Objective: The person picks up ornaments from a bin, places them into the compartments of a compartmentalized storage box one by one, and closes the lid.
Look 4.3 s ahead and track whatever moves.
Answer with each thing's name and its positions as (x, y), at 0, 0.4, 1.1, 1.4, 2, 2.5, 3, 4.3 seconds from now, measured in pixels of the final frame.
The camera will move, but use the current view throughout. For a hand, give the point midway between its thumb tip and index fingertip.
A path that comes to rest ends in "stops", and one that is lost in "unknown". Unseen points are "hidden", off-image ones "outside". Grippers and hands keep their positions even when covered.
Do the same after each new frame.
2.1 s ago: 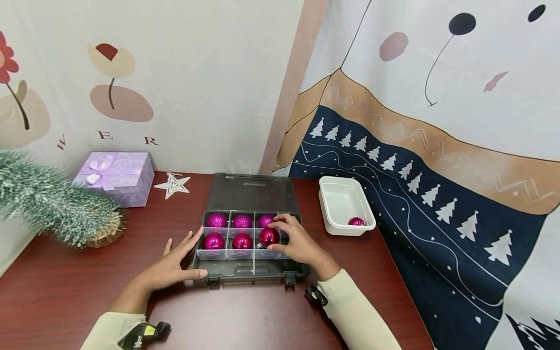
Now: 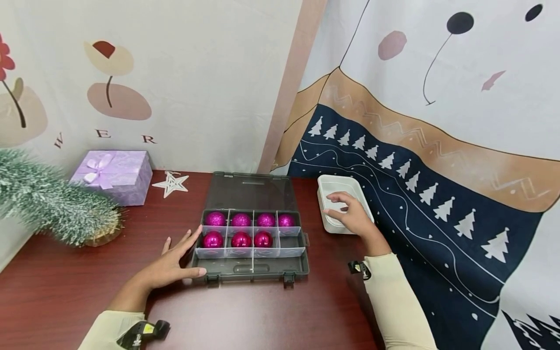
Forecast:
shiny magenta ball ornament: (354, 221) (354, 221) (352, 221) (340, 220) (334, 213) (333, 210) (333, 211) (327, 205)
right hand: (318, 205) (333, 204) (336, 207) (334, 206) (328, 211) (325, 210) (324, 211) (318, 206)

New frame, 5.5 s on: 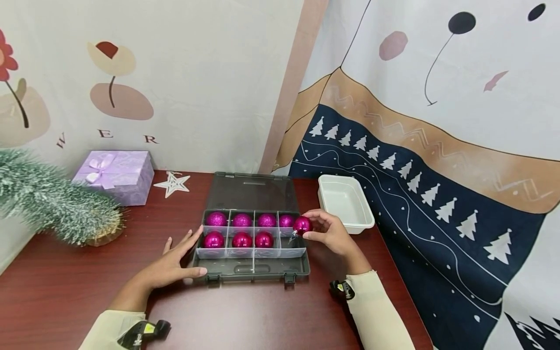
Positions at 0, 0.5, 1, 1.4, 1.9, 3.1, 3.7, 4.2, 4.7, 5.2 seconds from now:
shiny magenta ball ornament: (303, 226) (299, 231) (296, 234) (295, 237) stops
right hand: (296, 226) (290, 232) (288, 234) (285, 236) (284, 239) (290, 213) stops

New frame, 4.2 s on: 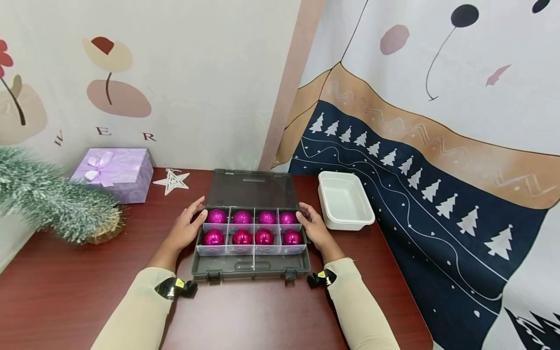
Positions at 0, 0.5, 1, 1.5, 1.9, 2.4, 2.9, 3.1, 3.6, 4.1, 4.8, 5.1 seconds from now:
gray compartment storage box with hinged lid: (253, 240) (253, 240) (253, 239) (253, 239) (253, 239) (253, 238) (253, 236) (253, 235) (254, 234) (253, 233) (253, 229) (254, 222)
left hand: (196, 205) (197, 205) (197, 204) (195, 203) (196, 204) (197, 202) (200, 212) (198, 223) (189, 235) (190, 235) (198, 235) (200, 228)
right hand: (290, 209) (291, 208) (291, 208) (293, 205) (292, 207) (300, 201) (306, 200) (305, 202) (298, 206) (294, 227) (291, 233) (290, 227)

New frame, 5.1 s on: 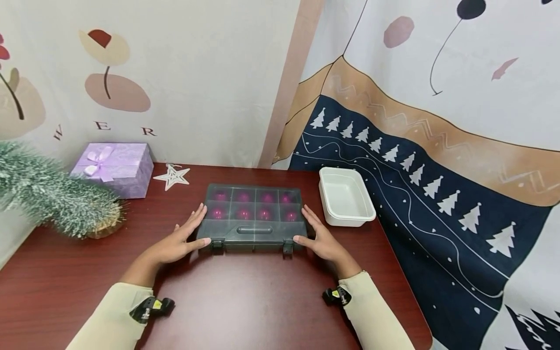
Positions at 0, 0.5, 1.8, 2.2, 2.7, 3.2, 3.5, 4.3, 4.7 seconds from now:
left hand: (200, 224) (203, 221) (275, 238) stops
right hand: (290, 223) (285, 227) (282, 242) (281, 243) (281, 241) (281, 236) (281, 237) (263, 232) (259, 235)

